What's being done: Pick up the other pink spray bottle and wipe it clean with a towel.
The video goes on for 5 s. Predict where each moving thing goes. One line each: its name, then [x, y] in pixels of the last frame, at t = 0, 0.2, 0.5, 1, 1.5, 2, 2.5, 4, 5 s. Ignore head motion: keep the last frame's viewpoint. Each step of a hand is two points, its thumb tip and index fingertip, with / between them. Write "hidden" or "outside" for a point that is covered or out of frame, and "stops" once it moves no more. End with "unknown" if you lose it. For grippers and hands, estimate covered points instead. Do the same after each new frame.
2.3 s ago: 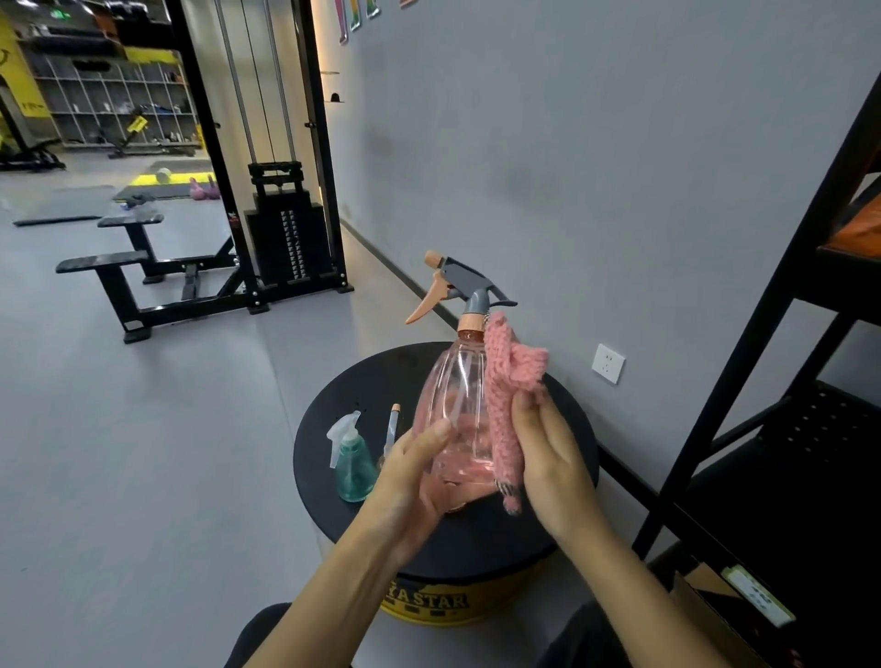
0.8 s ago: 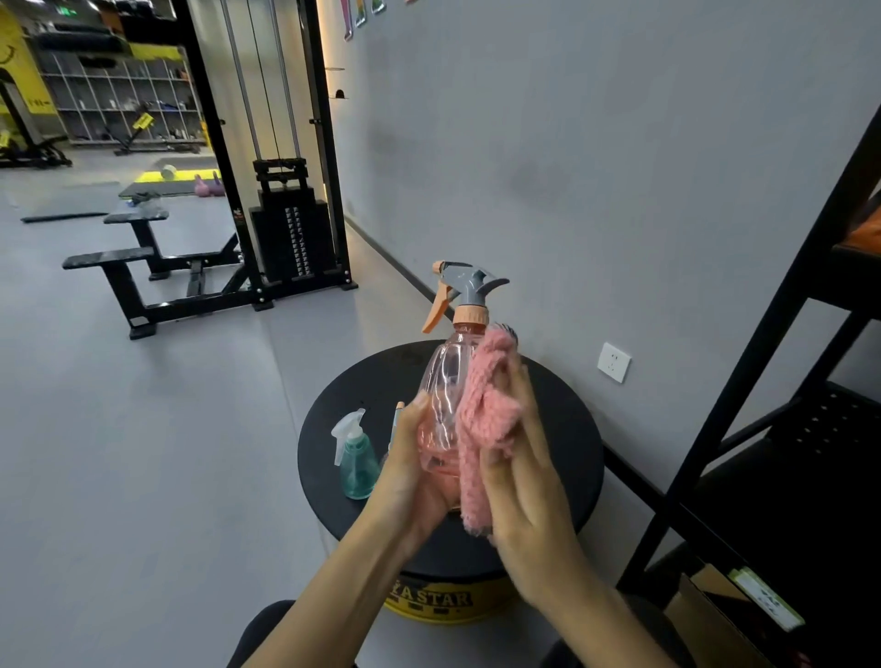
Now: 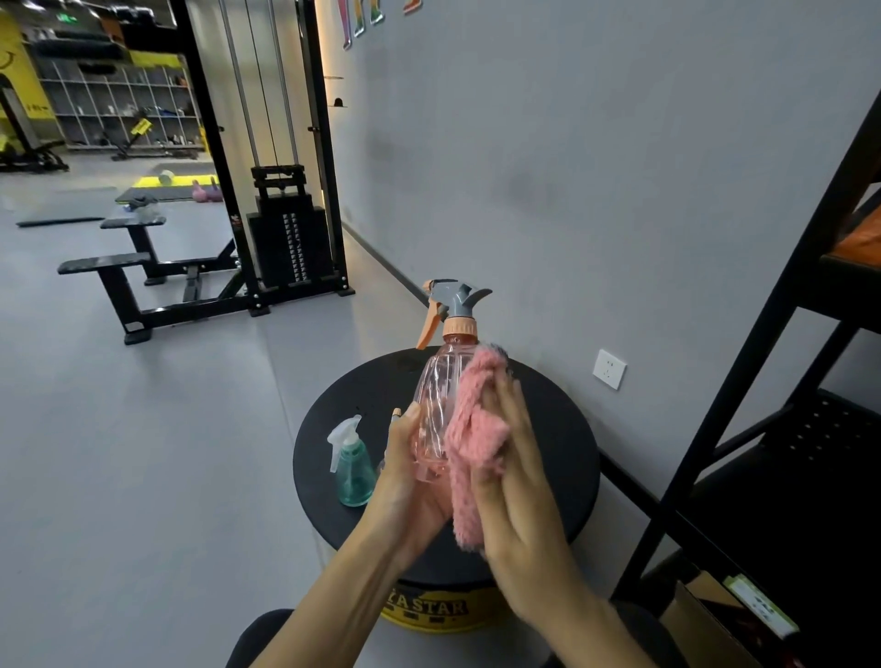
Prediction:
pink knitted towel: [474, 434] [486, 372] [472, 457] [495, 418] [494, 381] [485, 372] [495, 380] [478, 448] [489, 366]
left hand: [428, 401]/[476, 400] [439, 405]/[491, 405] [410, 392]/[458, 395] [479, 430]/[470, 404] [458, 417]/[494, 410] [466, 433]/[491, 410] [481, 443]/[499, 414] [450, 401]/[469, 388] [464, 415]/[487, 405]
right hand: [483, 445]/[492, 366] [491, 375]/[490, 318] [480, 474]/[496, 386] [494, 424]/[500, 359] [498, 391]/[501, 327] [493, 370]/[485, 318] [499, 374]/[504, 316] [485, 458]/[494, 376] [494, 364]/[495, 310]

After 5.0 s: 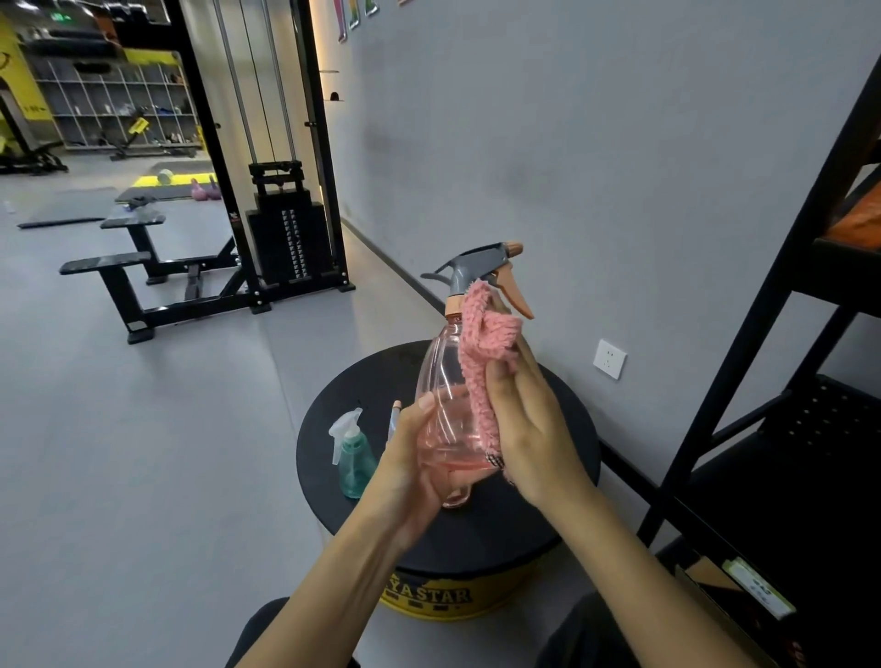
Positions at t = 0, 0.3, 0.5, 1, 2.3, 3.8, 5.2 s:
pink spray bottle with grey head: [447, 386] [432, 381] [437, 388] [440, 390] [455, 391] [478, 422] [475, 424]
pink knitted towel: [483, 354] [460, 431] [475, 395] [479, 396] [495, 365] stops
left hand: [458, 402]/[483, 393] [433, 377]/[459, 378] [433, 388]/[471, 385] [431, 390]/[474, 386] [443, 407]/[486, 398] [476, 433]/[504, 417] [467, 421]/[487, 408]
right hand: [486, 351]/[489, 299] [468, 443]/[482, 359] [479, 398]/[489, 328] [483, 397]/[490, 330] [502, 368]/[493, 314] [489, 317]/[495, 288] [460, 324]/[471, 313]

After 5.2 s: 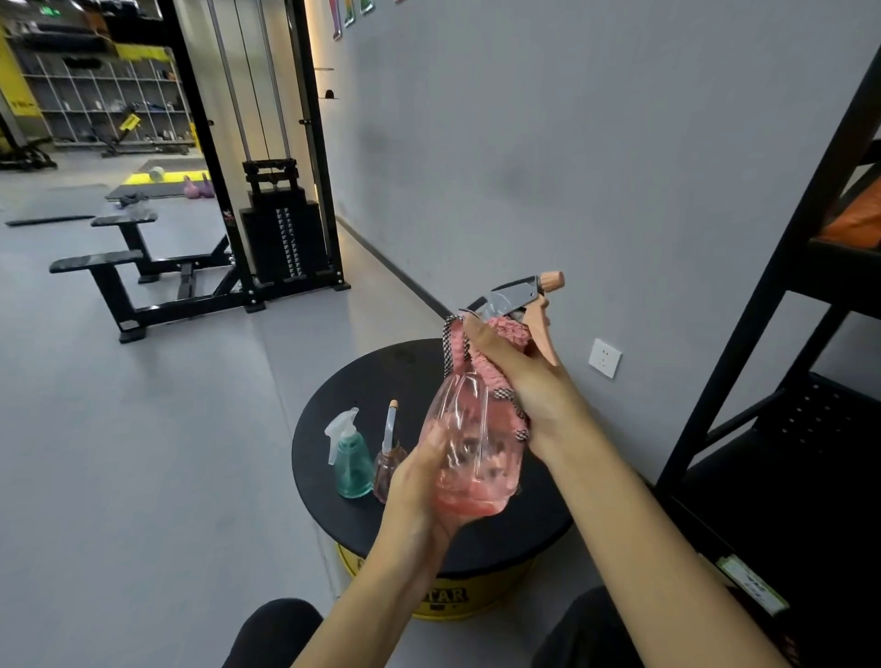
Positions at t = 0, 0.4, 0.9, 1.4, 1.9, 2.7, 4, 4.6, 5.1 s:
left hand: [466, 421]/[486, 408] [452, 409]/[487, 422] [487, 463]/[513, 430] [496, 456]/[491, 424] [494, 458]/[488, 428] [478, 447]/[487, 421] [451, 433]/[508, 433] [506, 496]/[476, 425] [503, 482]/[485, 431]
right hand: [458, 324]/[468, 313] [486, 323]/[469, 333] [485, 324]/[451, 325] [455, 327]/[462, 339] [457, 332]/[461, 339] [449, 325]/[455, 334] [472, 325]/[446, 330] [450, 327]/[459, 335] [444, 323]/[456, 341]

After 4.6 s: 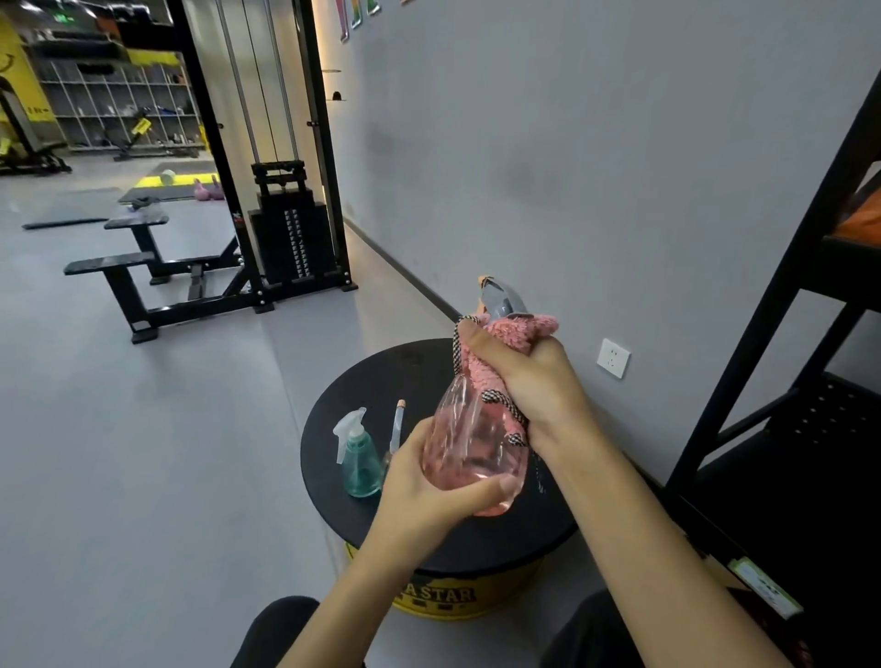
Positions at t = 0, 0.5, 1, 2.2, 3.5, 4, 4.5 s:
pink knitted towel: [496, 355] [498, 346] [498, 352] [496, 355] [498, 369] [524, 405] [588, 299]
left hand: [514, 495]/[484, 425] [512, 482]/[493, 430] [504, 476]/[499, 441] [504, 469]/[507, 438] [501, 491]/[487, 436] [501, 497]/[466, 423] [483, 516]/[456, 429]
right hand: [459, 327]/[467, 335] [453, 323]/[464, 340] [456, 327]/[457, 336] [459, 330]/[458, 339] [466, 358]/[454, 336] [539, 363]/[498, 364] [637, 240]/[584, 260]

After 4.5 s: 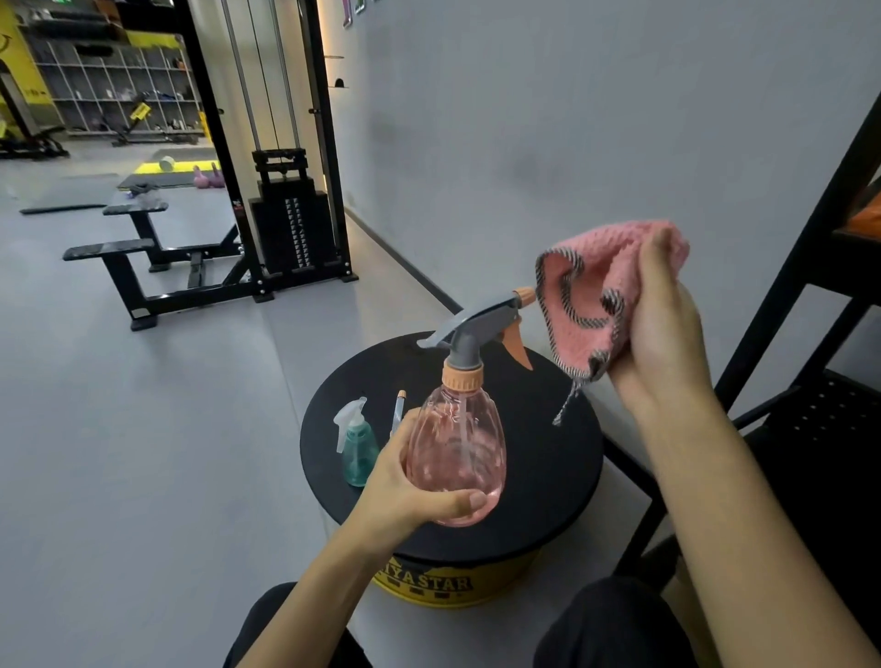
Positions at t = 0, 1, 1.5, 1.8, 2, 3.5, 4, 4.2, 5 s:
pink spray bottle with grey head: [458, 427] [463, 455] [470, 442] [462, 439] [465, 437] [474, 443] [478, 454] [480, 445] [477, 438]
pink knitted towel: [595, 289] [581, 318] [461, 340] [483, 337] [498, 338] [452, 329] [427, 348] [464, 331] [492, 325]
left hand: [484, 504]/[458, 419] [489, 507]/[473, 427] [493, 502]/[475, 419] [482, 498]/[465, 413] [484, 503]/[471, 423] [491, 505]/[482, 428] [501, 504]/[487, 429] [495, 505]/[482, 428] [491, 502]/[472, 427]
right hand: [646, 230]/[591, 250] [437, 328]/[452, 338] [459, 305]/[469, 314] [454, 318]/[474, 302] [469, 304]/[485, 297] [441, 300]/[463, 301] [413, 316]/[444, 325] [456, 290]/[479, 314] [485, 265]/[508, 309]

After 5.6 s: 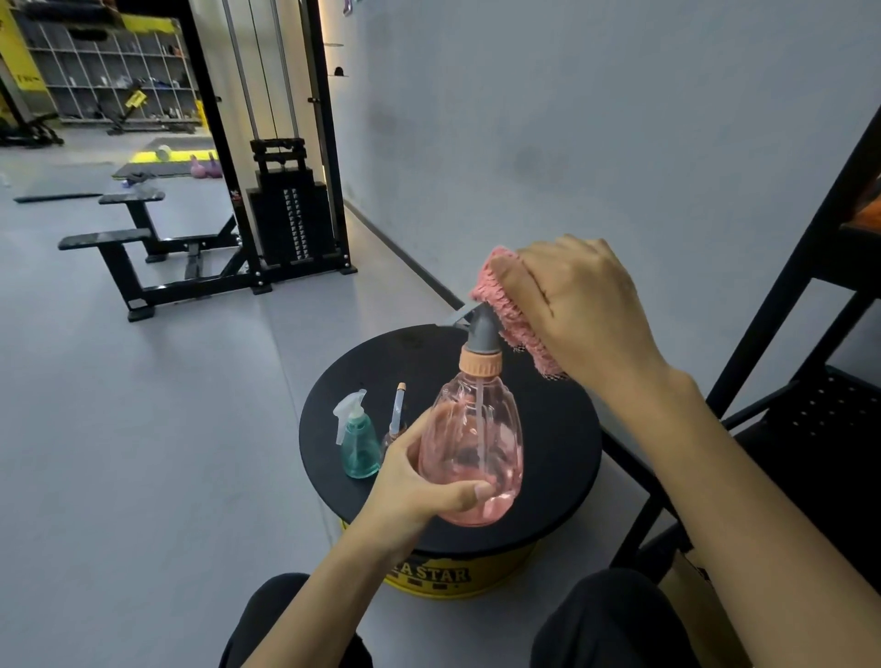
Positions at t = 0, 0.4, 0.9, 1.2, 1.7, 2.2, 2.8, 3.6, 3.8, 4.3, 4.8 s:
pink spray bottle with grey head: [475, 426] [475, 437] [482, 443] [476, 439] [474, 439] [473, 440] [470, 436] [460, 425] stops
pink knitted towel: [509, 311] [457, 330] [438, 342] [491, 323] [498, 321] [504, 330] [531, 343] [514, 365] [519, 371] stops
left hand: [491, 491]/[476, 419] [492, 497]/[476, 422] [505, 496]/[483, 420] [490, 506]/[474, 431] [486, 507]/[476, 430] [499, 506]/[483, 439] [487, 509]/[478, 437] [489, 495]/[475, 435] [492, 488]/[478, 436] [494, 490]/[479, 428] [492, 500]/[478, 433]
right hand: [502, 245]/[526, 290] [450, 286]/[469, 304] [427, 301]/[454, 320] [493, 260]/[519, 309] [459, 299]/[497, 282] [474, 273]/[501, 305] [571, 285]/[524, 339] [525, 317]/[490, 320] [527, 320]/[496, 329] [514, 323]/[496, 335] [520, 312]/[496, 330]

